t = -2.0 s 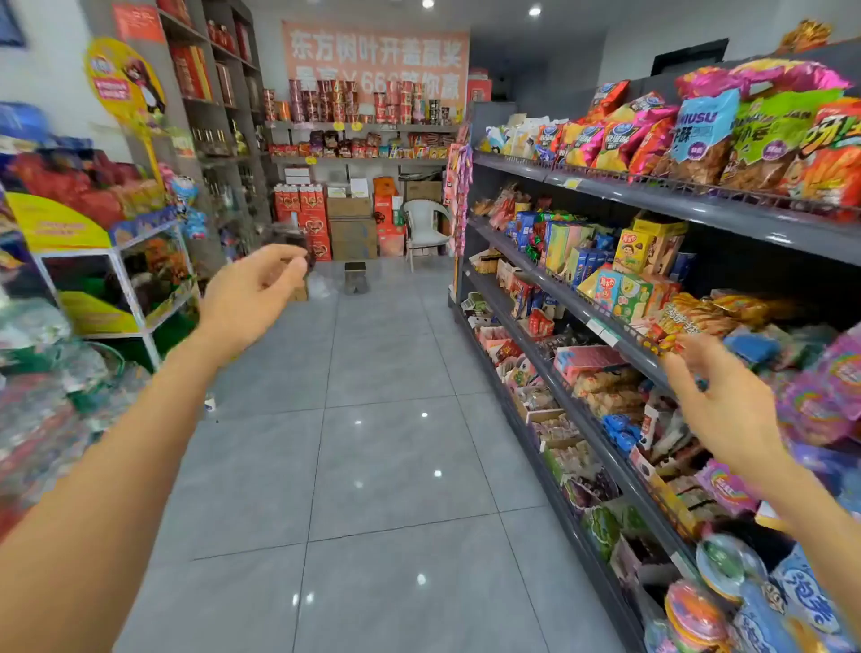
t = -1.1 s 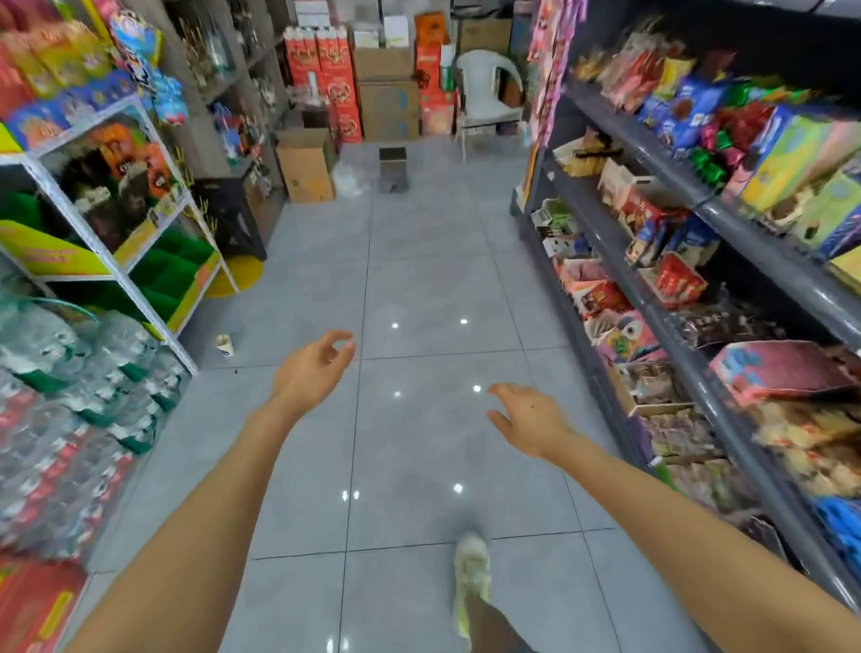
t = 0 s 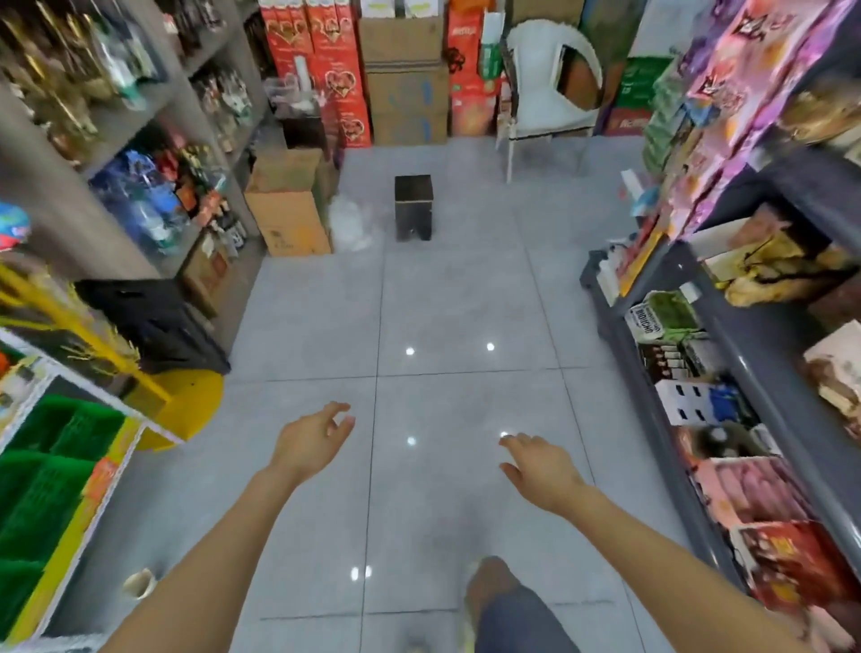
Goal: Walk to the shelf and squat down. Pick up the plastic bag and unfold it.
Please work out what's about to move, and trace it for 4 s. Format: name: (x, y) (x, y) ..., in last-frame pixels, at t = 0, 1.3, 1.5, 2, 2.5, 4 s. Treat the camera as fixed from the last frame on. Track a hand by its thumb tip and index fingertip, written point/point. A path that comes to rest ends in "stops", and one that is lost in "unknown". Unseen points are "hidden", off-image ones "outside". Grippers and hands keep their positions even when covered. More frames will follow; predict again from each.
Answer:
clear plastic bag: (348, 221) (348, 221) (348, 221) (348, 221) (348, 221) (336, 173)
left hand: (350, 415)/(348, 408) (354, 107)/(350, 114) (341, 99)/(337, 107) (312, 117)/(309, 126) (307, 144)/(306, 158) (335, 164)/(327, 170)
right hand: (502, 459)/(500, 433) (423, 96)/(422, 97) (399, 88)/(396, 90) (345, 98)/(342, 101) (332, 141)/(331, 144) (331, 142)/(332, 139)

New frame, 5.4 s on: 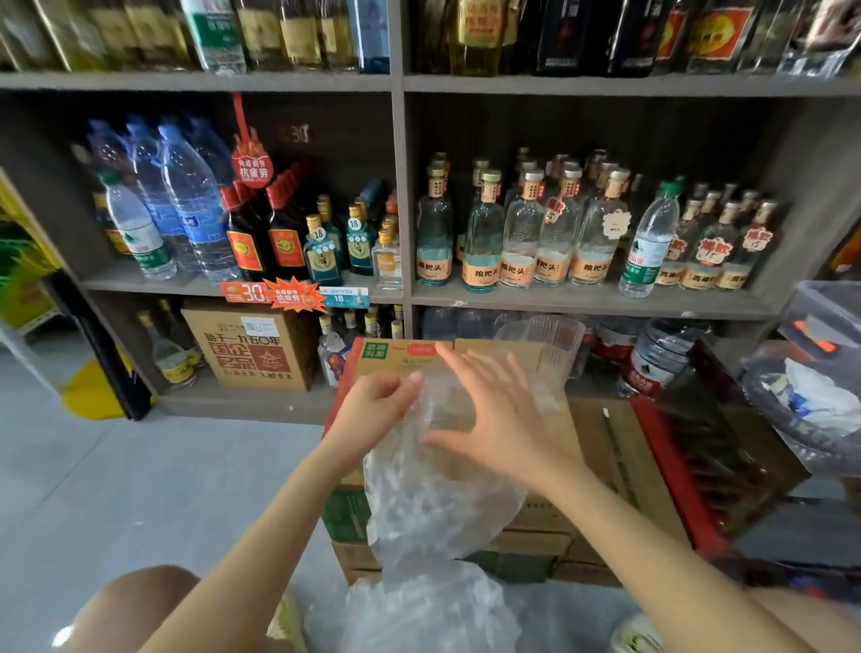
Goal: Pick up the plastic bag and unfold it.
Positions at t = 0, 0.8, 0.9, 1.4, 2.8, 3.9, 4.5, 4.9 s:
clear plastic bag: (437, 471) (476, 453) (473, 460) (475, 478) (441, 440) (404, 394) (437, 416) (422, 424)
left hand: (420, 372)/(405, 410) (394, 435)/(387, 412) (383, 431)/(380, 419) (472, 390)/(452, 345) (358, 343)/(368, 360) (362, 463)/(367, 463) (337, 467)/(340, 469) (347, 375)/(342, 377)
right hand: (412, 435)/(429, 345) (506, 353)/(528, 395) (522, 353)/(540, 395) (464, 346)/(489, 373) (542, 411)/(541, 423) (468, 437)/(464, 432) (565, 479)/(564, 433) (444, 437)/(438, 409)

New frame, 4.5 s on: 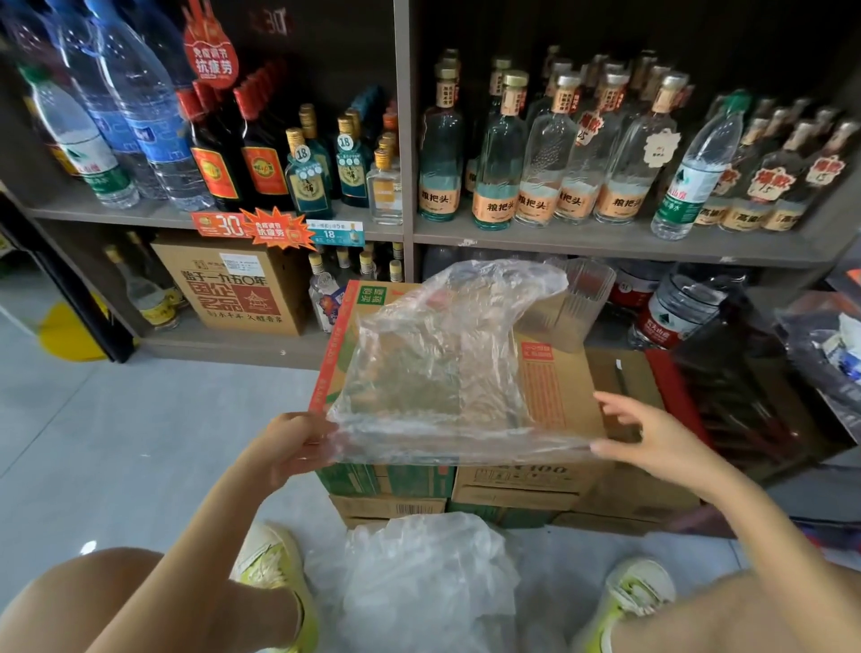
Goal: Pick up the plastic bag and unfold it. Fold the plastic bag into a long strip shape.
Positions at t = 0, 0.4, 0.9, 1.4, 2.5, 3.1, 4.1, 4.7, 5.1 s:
clear plastic bag: (441, 370) (422, 373) (433, 404) (424, 411) (442, 427) (442, 414) (432, 370) (420, 373) (421, 385)
left hand: (331, 430)/(334, 431) (340, 326)/(335, 328) (356, 335)/(369, 319) (343, 347)/(345, 339) (323, 363)/(324, 361) (327, 339)/(324, 328) (359, 288)/(353, 292) (391, 417)/(380, 379) (377, 390)/(374, 385)
right hand: (587, 448)/(587, 396) (451, 398)/(444, 365) (514, 328)/(531, 302) (547, 380)/(549, 387) (621, 386)/(623, 374) (618, 361)/(618, 344) (483, 337)/(479, 313) (459, 435)/(449, 405) (496, 367)/(501, 345)

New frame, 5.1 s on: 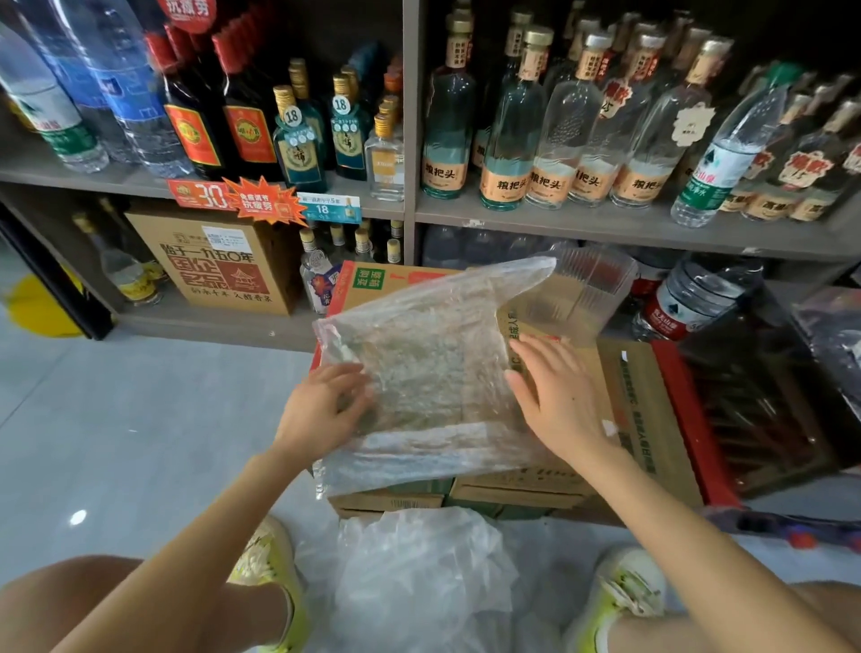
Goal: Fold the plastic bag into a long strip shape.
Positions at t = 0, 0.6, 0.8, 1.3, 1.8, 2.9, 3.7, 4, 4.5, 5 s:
clear plastic bag: (424, 384) (392, 401) (392, 398) (401, 420) (379, 414) (395, 400) (441, 380) (426, 379) (405, 383) (403, 369)
left hand: (376, 389)/(371, 381) (324, 329)/(323, 324) (330, 335)/(328, 332) (333, 344)/(331, 342) (320, 330)/(315, 340) (323, 315)/(328, 327) (365, 286)/(360, 292) (362, 283)/(362, 273) (397, 348)/(389, 317) (369, 336)/(377, 335)
right hand: (507, 367)/(512, 341) (390, 306)/(391, 297) (391, 310)/(386, 284) (418, 345)/(419, 343) (434, 336)/(430, 331) (502, 312)/(521, 328) (571, 271)/(579, 280) (539, 240)/(563, 220) (417, 351)/(419, 317) (437, 456)/(435, 422)

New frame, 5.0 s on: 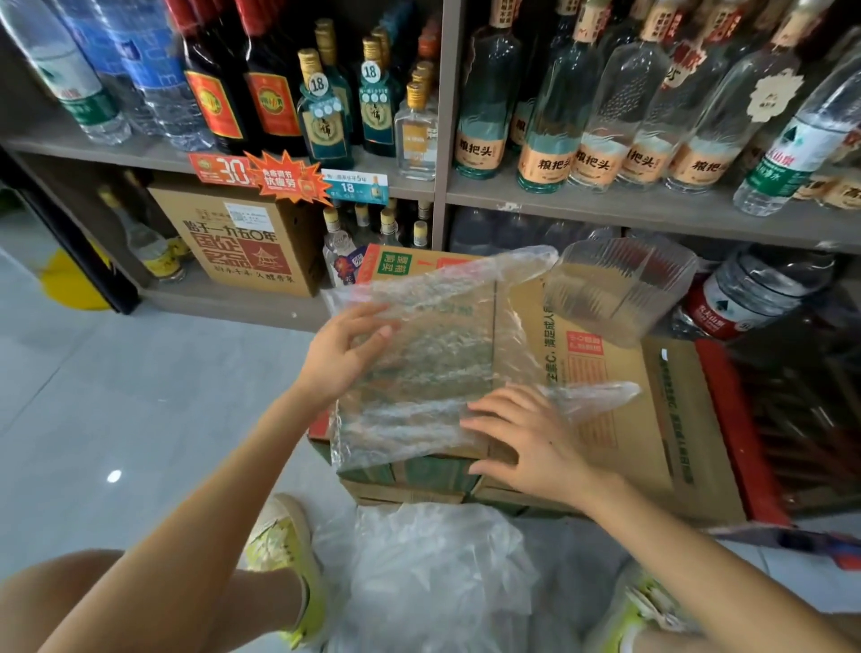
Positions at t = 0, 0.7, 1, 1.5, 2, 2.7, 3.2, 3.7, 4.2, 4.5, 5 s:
clear plastic bag: (430, 364) (410, 398) (393, 402) (469, 421) (477, 384) (469, 369) (474, 377) (485, 372) (490, 384) (492, 382) (495, 376)
left hand: (395, 327)/(404, 326) (283, 422)/(330, 413) (286, 395)/(317, 410) (357, 376)/(373, 406) (369, 349)/(357, 390) (352, 347)/(338, 343) (422, 354)/(416, 320) (430, 364)/(422, 322) (432, 367)/(427, 325) (431, 367)/(426, 326) (424, 364)/(421, 355)
right hand: (464, 459)/(461, 421) (463, 429)/(452, 425) (431, 424)/(427, 424) (487, 414)/(478, 424) (515, 368)/(522, 355) (507, 341)/(515, 346) (506, 332)/(513, 339) (436, 360)/(437, 328) (553, 383)/(575, 345) (551, 383)/(568, 353) (517, 416)/(512, 418)

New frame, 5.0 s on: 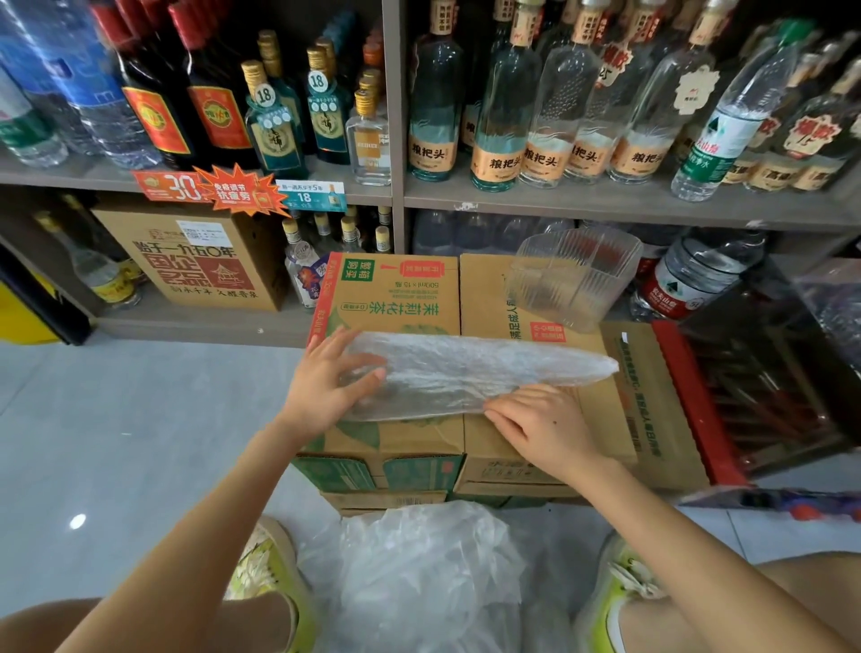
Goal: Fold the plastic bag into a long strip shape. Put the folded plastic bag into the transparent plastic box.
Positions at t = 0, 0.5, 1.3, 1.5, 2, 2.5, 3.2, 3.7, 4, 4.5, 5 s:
clear plastic bag: (464, 373) (469, 379) (469, 374) (471, 375) (472, 377) (481, 380) (481, 381) (473, 399) (472, 407) (470, 396) (427, 344)
left hand: (392, 367)/(390, 359) (373, 378)/(358, 388) (341, 343)/(321, 352) (400, 356)/(403, 341) (430, 375)/(416, 334) (435, 378)/(420, 335) (436, 381)/(419, 337) (434, 372)/(420, 340) (420, 388)/(418, 377) (477, 425)/(484, 399) (446, 356)/(450, 365)
right hand: (488, 409)/(484, 412) (502, 377)/(502, 382) (500, 353)/(510, 363) (499, 351)/(509, 360) (467, 364)/(463, 337) (556, 373)/(549, 341) (530, 376)/(529, 344) (527, 400)/(537, 399) (532, 405)/(537, 409) (493, 410)/(501, 409) (472, 354)/(460, 346)

